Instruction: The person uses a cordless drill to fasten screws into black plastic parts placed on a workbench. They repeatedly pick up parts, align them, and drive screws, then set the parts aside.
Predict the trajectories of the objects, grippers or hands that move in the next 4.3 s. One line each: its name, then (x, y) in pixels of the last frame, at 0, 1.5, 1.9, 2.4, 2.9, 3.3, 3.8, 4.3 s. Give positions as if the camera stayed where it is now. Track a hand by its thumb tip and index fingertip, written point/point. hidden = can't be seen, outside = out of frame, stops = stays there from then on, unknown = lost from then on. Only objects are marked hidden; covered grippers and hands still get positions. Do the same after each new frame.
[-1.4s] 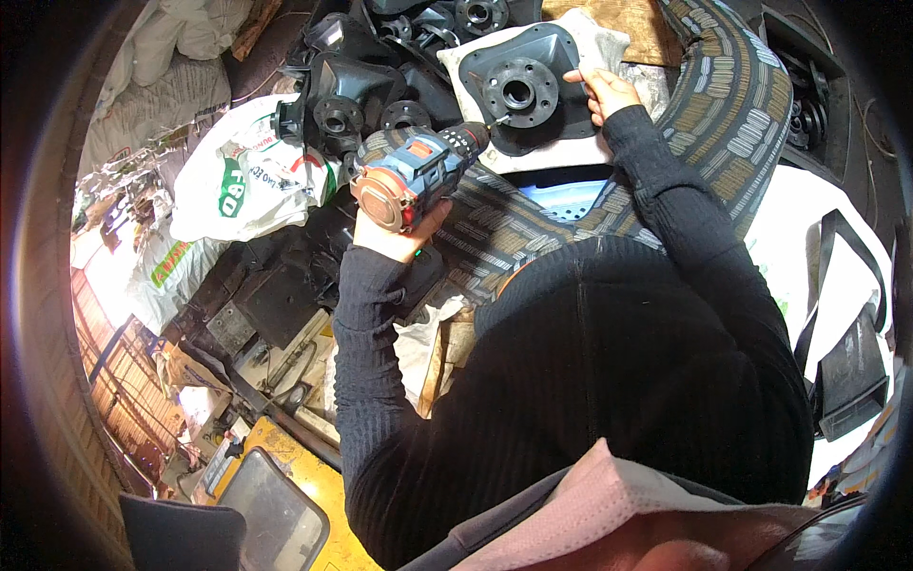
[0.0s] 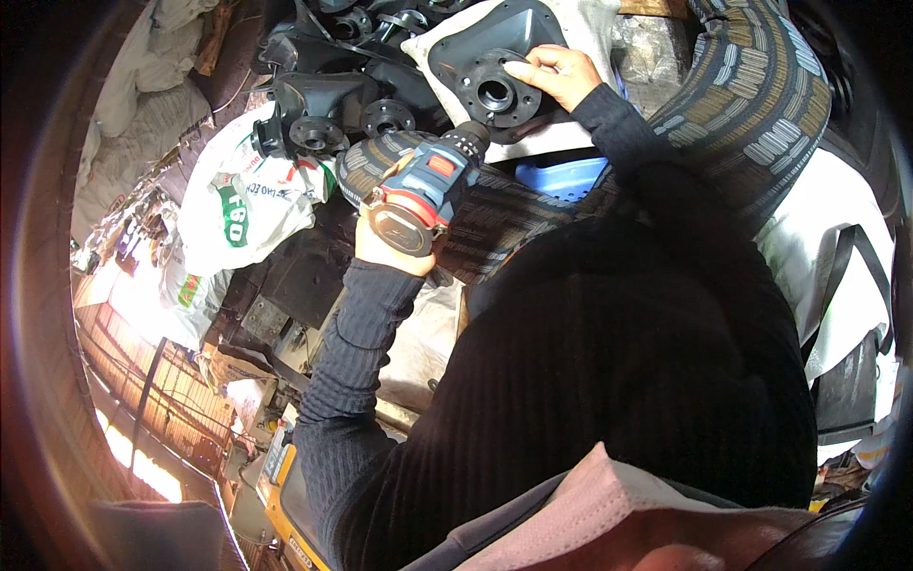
blue and red cordless drill: (425, 186) (449, 222) (433, 217) (416, 215) (439, 228) (450, 220) (439, 214) (444, 159)
left hand: (444, 215)/(442, 174) (489, 251)/(473, 218) (474, 246)/(455, 217) (464, 245)/(447, 227) (477, 254)/(460, 228) (480, 240)/(465, 209) (474, 235)/(461, 208) (463, 204)/(448, 156)
right hand: (512, 73)/(528, 80) (561, 65)/(507, 94) (548, 70)/(497, 96) (539, 85)/(497, 100) (539, 83)/(516, 89) (532, 90)/(512, 98) (550, 88)/(525, 92) (510, 64)/(524, 67)

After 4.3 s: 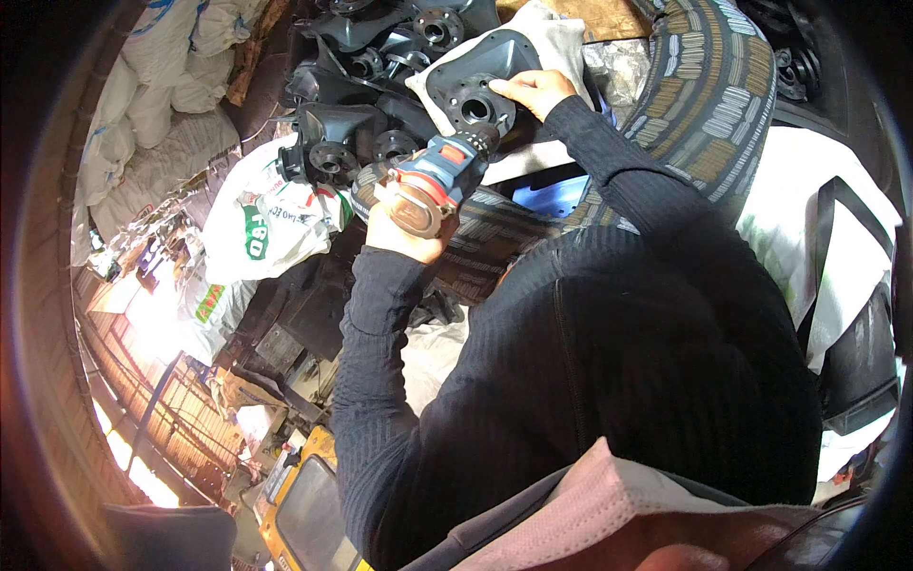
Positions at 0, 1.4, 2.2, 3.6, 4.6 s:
blue and red cordless drill: (435, 174) (433, 213) (442, 199) (424, 141) (471, 319)
black plastic horn with round flange: (485, 86) (483, 80) (483, 80) (487, 79) outside
left hand: (452, 214)/(439, 172) (473, 242)/(457, 212) (464, 225)/(445, 175) (433, 157)/(435, 116) (429, 316)/(408, 311)
right hand: (492, 91)/(508, 95) (523, 80)/(508, 82) (524, 77)/(501, 91) (496, 111)/(505, 117) outside

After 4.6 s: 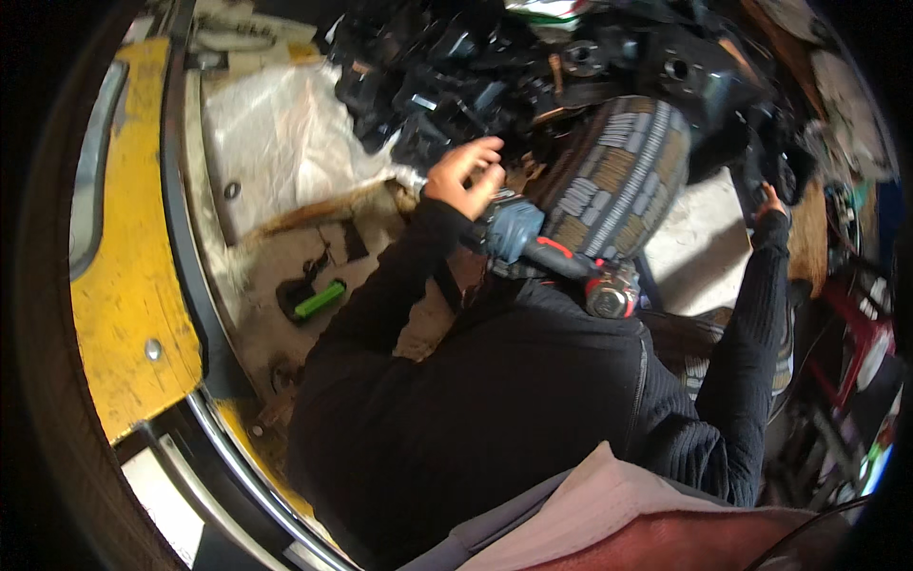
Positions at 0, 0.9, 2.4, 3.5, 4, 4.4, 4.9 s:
black plastic horn with narrow throat: hidden (469, 201) (704, 293) (676, 326) (679, 330) (682, 331) (690, 329)
green utility knife: (320, 298) (320, 298) (334, 293) (726, 369) (740, 344) (777, 346) (827, 320)
left hand: (497, 175)/(495, 143) (465, 210)/(464, 215) (353, 242)/(330, 244) (626, 306)/(666, 290) (638, 291)/(676, 277) (673, 272)/(704, 268) (723, 226)/(743, 216)
right hand: (770, 185)/(763, 179) (768, 277)/(760, 270) (738, 241)/(732, 225) (731, 296)/(728, 281) (733, 300)/(731, 283) (730, 302)/(734, 286) (735, 297)/(728, 278)

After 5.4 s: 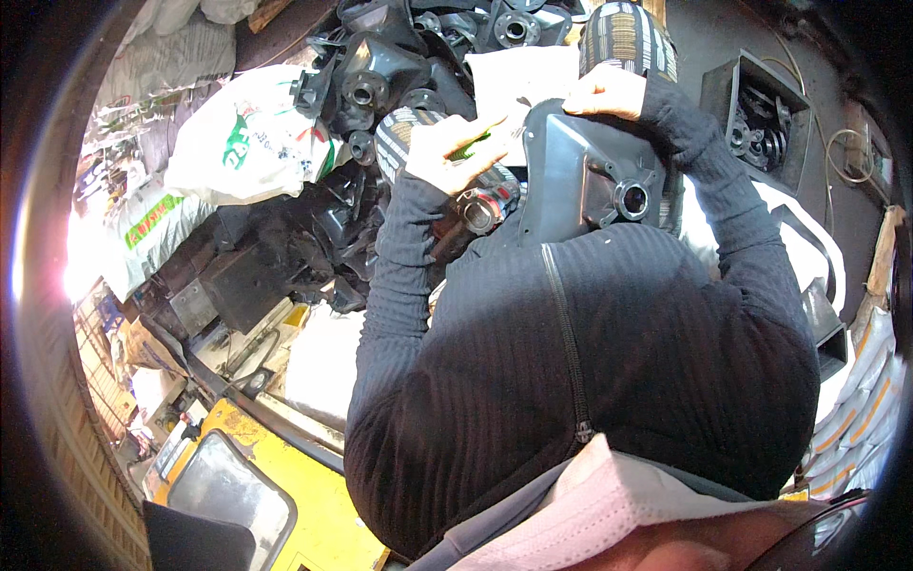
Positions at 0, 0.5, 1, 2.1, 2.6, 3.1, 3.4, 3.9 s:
black plastic horn with narrow throat: (592, 174) (593, 178) (591, 181) (579, 148) (562, 169) (569, 103) (535, 145) (492, 173)
green utility knife: (471, 143) (467, 126) (473, 133) (453, 184) (456, 138) (368, 203) (425, 289) (374, 341)
left hand: (491, 151)/(496, 118) (492, 132)/(499, 101) (496, 141)/(506, 109) (476, 198)/(478, 173) (480, 139)/(477, 102) (354, 173)/(348, 154) (409, 288)/(415, 254) (372, 343)/(363, 326)
right hand: (571, 113)/(562, 110) (574, 116)/(564, 105) (568, 112)/(565, 109) (571, 53)/(571, 60) (529, 97)/(508, 92) (489, 57)/(482, 82) (439, 193)/(466, 199) (420, 228)/(440, 231)

